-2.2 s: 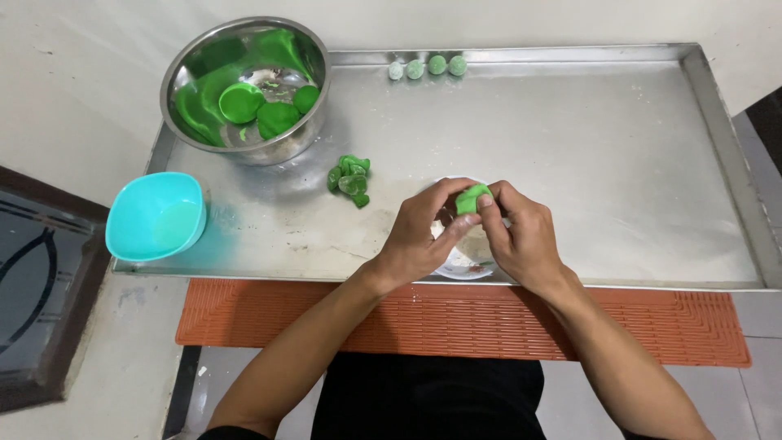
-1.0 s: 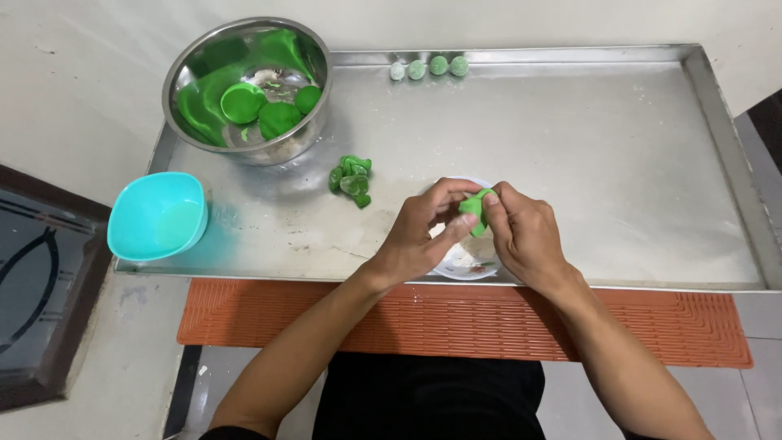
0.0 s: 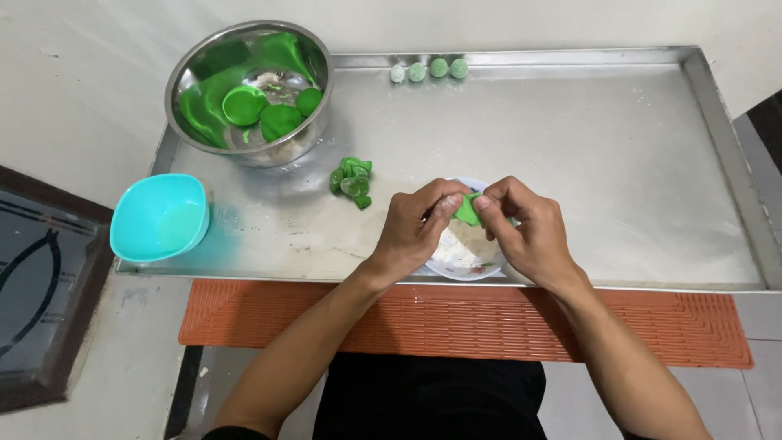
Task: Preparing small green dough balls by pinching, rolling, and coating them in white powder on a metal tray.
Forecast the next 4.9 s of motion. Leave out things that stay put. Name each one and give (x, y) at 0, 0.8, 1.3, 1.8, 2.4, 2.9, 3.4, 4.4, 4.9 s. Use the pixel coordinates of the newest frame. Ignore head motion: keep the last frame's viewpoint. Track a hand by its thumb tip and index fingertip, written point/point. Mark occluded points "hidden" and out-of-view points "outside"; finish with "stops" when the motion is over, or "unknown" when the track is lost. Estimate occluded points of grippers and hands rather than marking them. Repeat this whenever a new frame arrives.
left hand: (456, 195)/(472, 196) (470, 208)/(472, 187) (469, 209)/(475, 184) (456, 199)/(464, 209) (460, 200)/(467, 213) (460, 201)/(479, 195) (462, 208)/(469, 186) (473, 213)/(474, 174) (468, 211)/(480, 193)
right hand: (478, 202)/(482, 212) (478, 200)/(475, 202) (482, 202)/(483, 221) (472, 206)/(478, 221) (472, 208)/(480, 217) (469, 212)/(474, 193) (489, 197)/(477, 190) (477, 202)/(478, 203) (477, 203)/(475, 197)

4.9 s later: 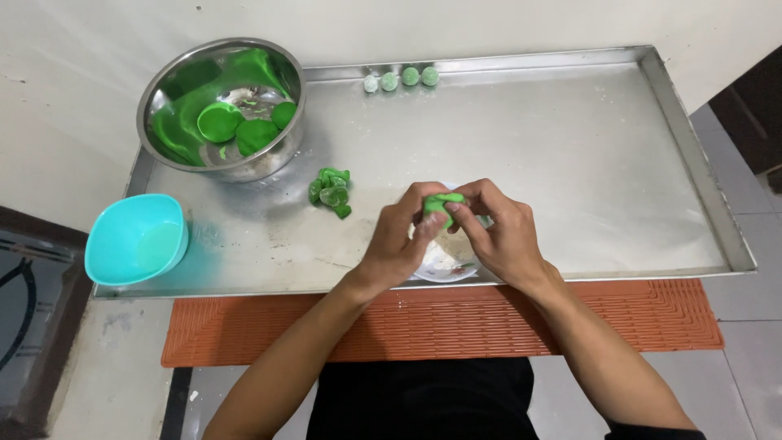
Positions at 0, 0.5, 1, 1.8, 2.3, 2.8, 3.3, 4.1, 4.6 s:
left hand: (442, 214)/(453, 196) (436, 205)/(447, 199) (432, 205)/(446, 200) (441, 208)/(444, 192) (442, 213)/(442, 178) (436, 204)/(446, 196) (433, 203)/(448, 191) (440, 204)/(435, 158) (448, 212)/(443, 167)

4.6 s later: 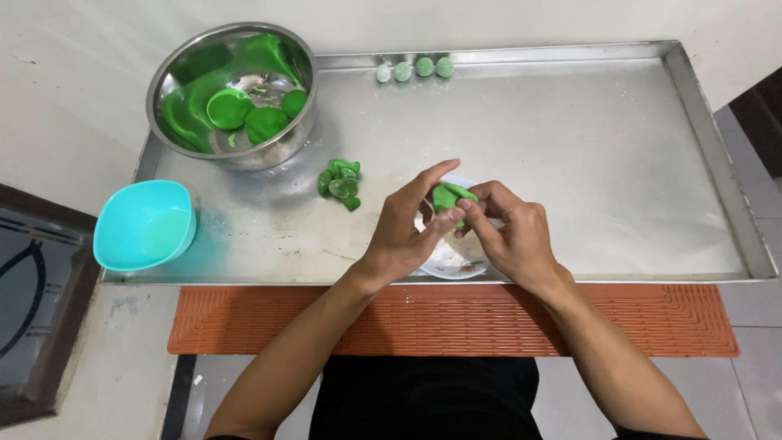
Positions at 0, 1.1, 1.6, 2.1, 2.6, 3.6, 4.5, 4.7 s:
left hand: (462, 208)/(459, 161) (457, 199)/(459, 186) (443, 204)/(457, 191) (445, 195)/(459, 165) (437, 198)/(453, 200) (450, 200)/(458, 188) (455, 201)/(467, 194) (448, 201)/(461, 197)

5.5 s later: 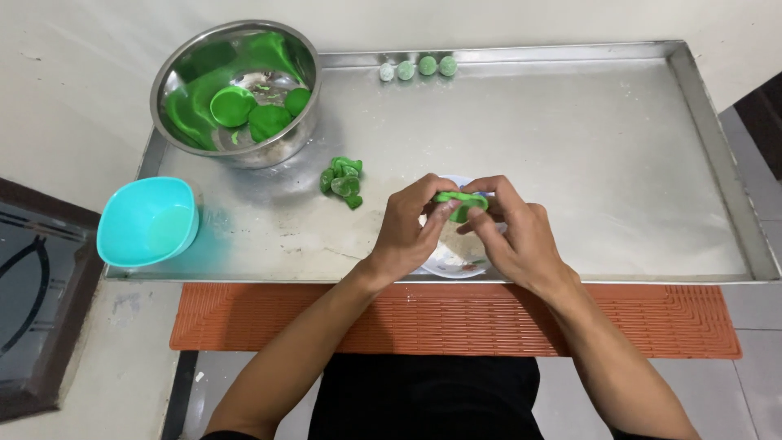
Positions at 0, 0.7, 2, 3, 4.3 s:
left hand: (454, 200)/(462, 195) (451, 200)/(461, 199) (461, 203)/(469, 178) (458, 204)/(466, 186) (453, 203)/(469, 187)
right hand: (468, 210)/(460, 193) (463, 212)/(469, 205) (482, 201)/(465, 191) (479, 200)/(471, 196) (477, 196)/(464, 193)

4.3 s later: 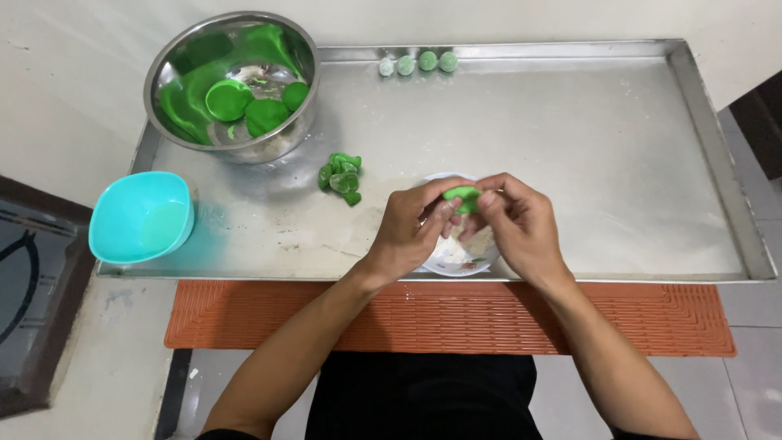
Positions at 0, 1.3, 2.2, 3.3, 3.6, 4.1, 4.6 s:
left hand: (454, 201)/(469, 184) (454, 206)/(474, 182) (468, 209)/(468, 164) (462, 204)/(477, 185) (479, 211)/(486, 175) (481, 218)/(481, 160) (480, 209)/(495, 169)
right hand: (478, 194)/(465, 190) (480, 189)/(461, 212) (468, 196)/(456, 197) (472, 192)/(449, 209) (477, 186)/(449, 197) (479, 189)/(453, 196) (488, 187)/(465, 201)

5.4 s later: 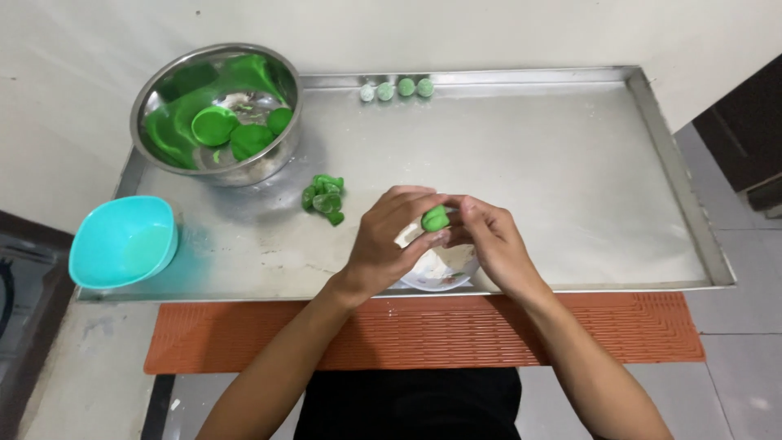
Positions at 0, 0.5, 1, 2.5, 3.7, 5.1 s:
right hand: (461, 198)/(433, 199) (430, 222)/(424, 214) (493, 184)/(473, 197) (452, 203)/(423, 198) (434, 219)/(420, 215) (447, 210)/(417, 218)

